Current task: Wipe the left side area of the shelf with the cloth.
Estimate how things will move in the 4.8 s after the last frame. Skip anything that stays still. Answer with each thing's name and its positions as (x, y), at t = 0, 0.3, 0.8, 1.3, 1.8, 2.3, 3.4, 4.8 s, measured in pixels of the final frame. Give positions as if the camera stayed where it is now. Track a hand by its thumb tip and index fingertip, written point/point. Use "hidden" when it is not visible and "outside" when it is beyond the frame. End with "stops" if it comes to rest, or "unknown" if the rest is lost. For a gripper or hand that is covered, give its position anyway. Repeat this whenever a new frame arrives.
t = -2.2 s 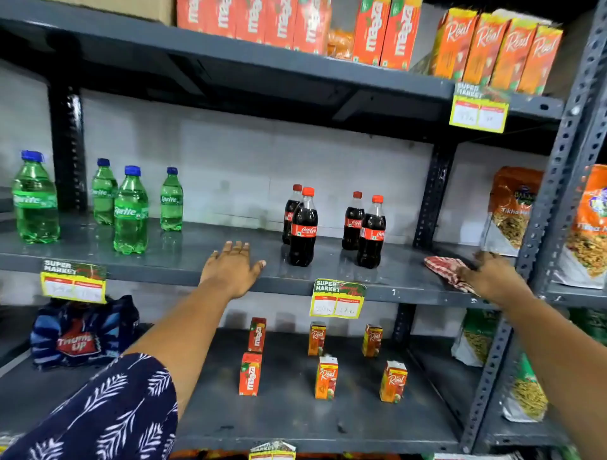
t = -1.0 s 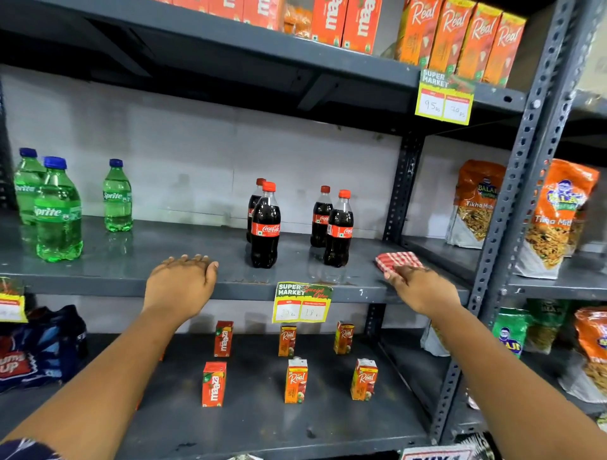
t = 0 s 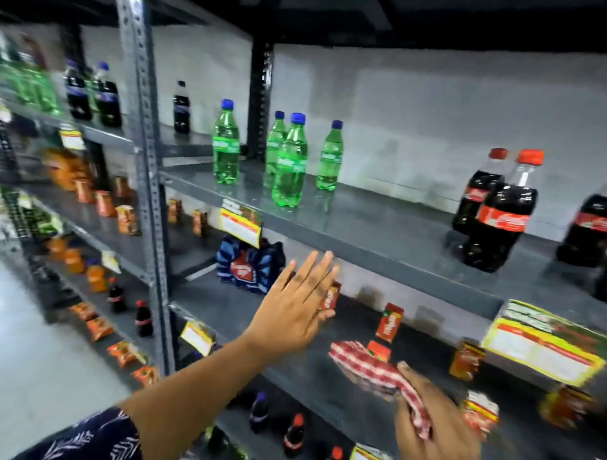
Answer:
red and white checked cloth: (384, 324) (277, 312) (235, 303) (241, 311) (225, 351) (250, 348) (320, 400) (405, 415)
left hand: (329, 307)/(332, 266) (238, 290)/(238, 262) (207, 284)/(209, 270) (219, 296)/(225, 286) (222, 304)/(231, 291) (231, 318)/(242, 306) (281, 358)/(280, 337) (323, 394)/(318, 370)

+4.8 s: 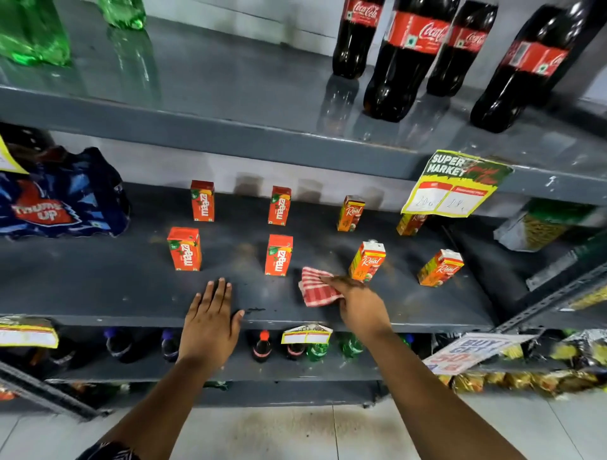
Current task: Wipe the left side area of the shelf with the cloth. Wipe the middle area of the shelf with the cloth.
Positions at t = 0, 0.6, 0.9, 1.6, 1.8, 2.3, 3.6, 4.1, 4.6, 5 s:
red and white checked cloth: (321, 287) (377, 298) (409, 333) (456, 317) (452, 305) (503, 273) (439, 238) (459, 276) (473, 320) (493, 295)
left hand: (239, 310)/(224, 288) (347, 304)/(329, 284) (353, 306)/(329, 286) (364, 304)/(340, 280) (363, 305)/(340, 279) (364, 304)/(338, 282) (342, 280)/(319, 263) (334, 282)/(319, 266) (340, 286)/(325, 266) (343, 290)/(327, 270)
right hand: (346, 299)/(322, 272) (391, 311)/(366, 286) (437, 353)/(406, 335) (481, 321)/(455, 302) (469, 315)/(443, 295) (531, 287)/(513, 263) (426, 246)/(419, 233) (450, 280)/(440, 264) (475, 337)/(456, 319) (500, 309)/(482, 293)

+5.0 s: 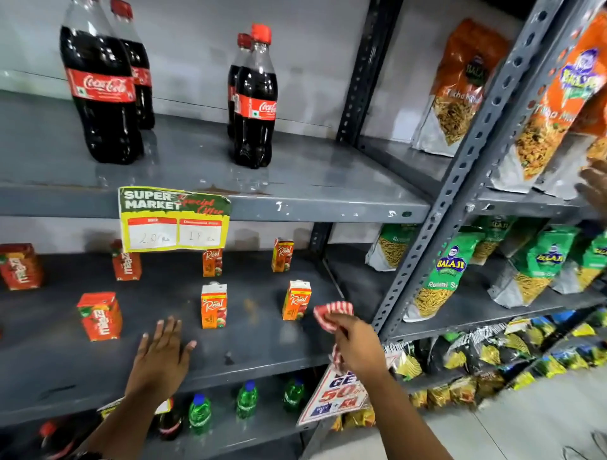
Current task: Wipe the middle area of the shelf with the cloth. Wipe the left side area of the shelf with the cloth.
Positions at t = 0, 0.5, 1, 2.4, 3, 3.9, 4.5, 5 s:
red and white checked cloth: (334, 319) (320, 348) (328, 355) (245, 303) (256, 330) (213, 391) (167, 282) (184, 290)
left hand: (189, 342)/(174, 322) (191, 351)/(176, 340) (189, 354)/(178, 333) (172, 336)/(163, 313) (170, 339)/(165, 316) (92, 384)/(96, 360) (53, 352)/(57, 333) (56, 353)/(59, 331)
right hand: (340, 332)/(325, 318) (320, 359)/(306, 352) (326, 364)/(317, 361) (244, 294)/(241, 297) (240, 317)/(241, 298) (223, 393)/(202, 372) (156, 274)/(157, 263) (146, 280)/(164, 278)

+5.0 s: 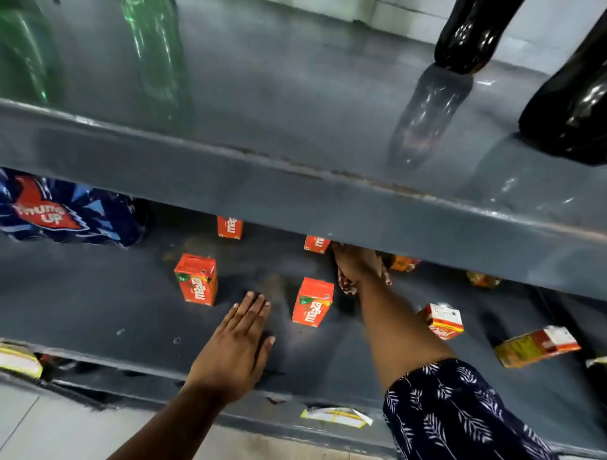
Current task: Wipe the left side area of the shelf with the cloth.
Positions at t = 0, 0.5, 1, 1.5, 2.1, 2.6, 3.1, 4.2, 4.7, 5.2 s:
red and white checked cloth: (360, 275) (361, 296) (361, 341) (359, 425) (370, 336) (376, 361) outside (260, 267) (260, 258) (260, 250)
left hand: (272, 334)/(266, 302) (272, 335)/(264, 299) (270, 336)/(265, 301) (272, 337)/(263, 299) (284, 377)/(270, 319) (285, 369)/(259, 336) (281, 372)/(255, 330) (127, 293)/(132, 257) (130, 287)/(135, 260) (130, 288)/(134, 259)
right hand: (326, 253)/(336, 251) (340, 283)/(340, 253) (341, 309)/(339, 288) (349, 409)/(329, 384) (384, 318)/(363, 280) (367, 343)/(349, 314) (386, 442)/(360, 425) (253, 229)/(264, 224) unknown

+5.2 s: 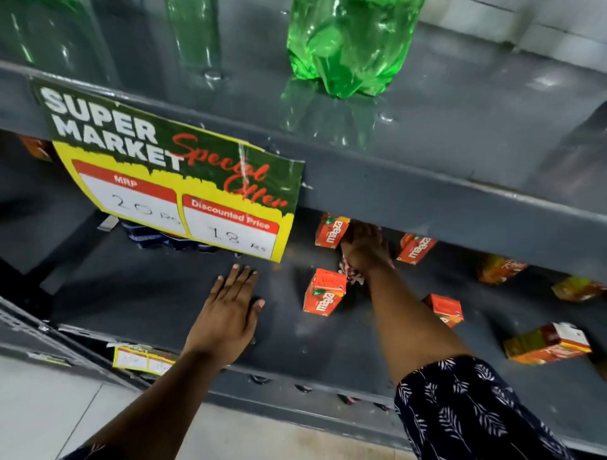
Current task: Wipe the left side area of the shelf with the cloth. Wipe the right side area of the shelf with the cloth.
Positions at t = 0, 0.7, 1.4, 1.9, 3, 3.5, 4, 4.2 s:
red and white checked cloth: (358, 261) (367, 294) (364, 336) (358, 399) (266, 276) (268, 263) (269, 252) (272, 264)
red Maaza juice box: (324, 292) (324, 292) (324, 292) (324, 292) (324, 292) (336, 286) (346, 280) (340, 285)
left hand: (259, 299)/(253, 270) (259, 300)/(253, 271) (260, 303)/(256, 273) (260, 313)/(253, 278) (177, 287)/(174, 257) (177, 287)/(175, 258) (179, 286)/(174, 254) (180, 288)/(172, 254)
right hand: (343, 237)/(349, 231) (345, 276)/(364, 254) (349, 306)/(358, 284) (362, 397)/(341, 354) (279, 249)/(259, 258) unknown

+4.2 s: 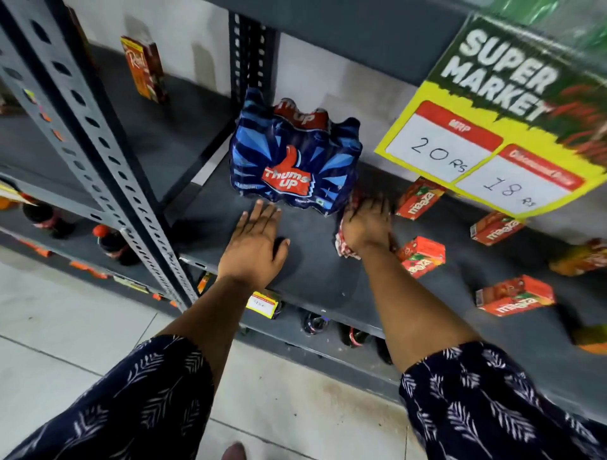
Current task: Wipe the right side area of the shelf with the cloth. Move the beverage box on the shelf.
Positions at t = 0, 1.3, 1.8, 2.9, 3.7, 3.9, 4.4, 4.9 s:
red and white checked cloth: (357, 228) (355, 386) (380, 323) (310, 272) (368, 304) (368, 304) (355, 290) (354, 290)
red Maaza juice box: (420, 256) (421, 273) stops
left hand: (285, 237)/(275, 205) (281, 268)/(261, 238) (274, 295)/(254, 248) (280, 284)/(279, 236) (354, 295)/(337, 241) (375, 309)/(360, 257) (359, 298)/(344, 278) (344, 296)/(349, 279)
right hand: (352, 206)/(367, 207) (356, 355)/(348, 334) (350, 328)/(347, 300) (301, 275)/(289, 260) (462, 304)/(474, 282) (423, 305)/(455, 256) (401, 280)/(427, 263) (552, 352)/(541, 341)

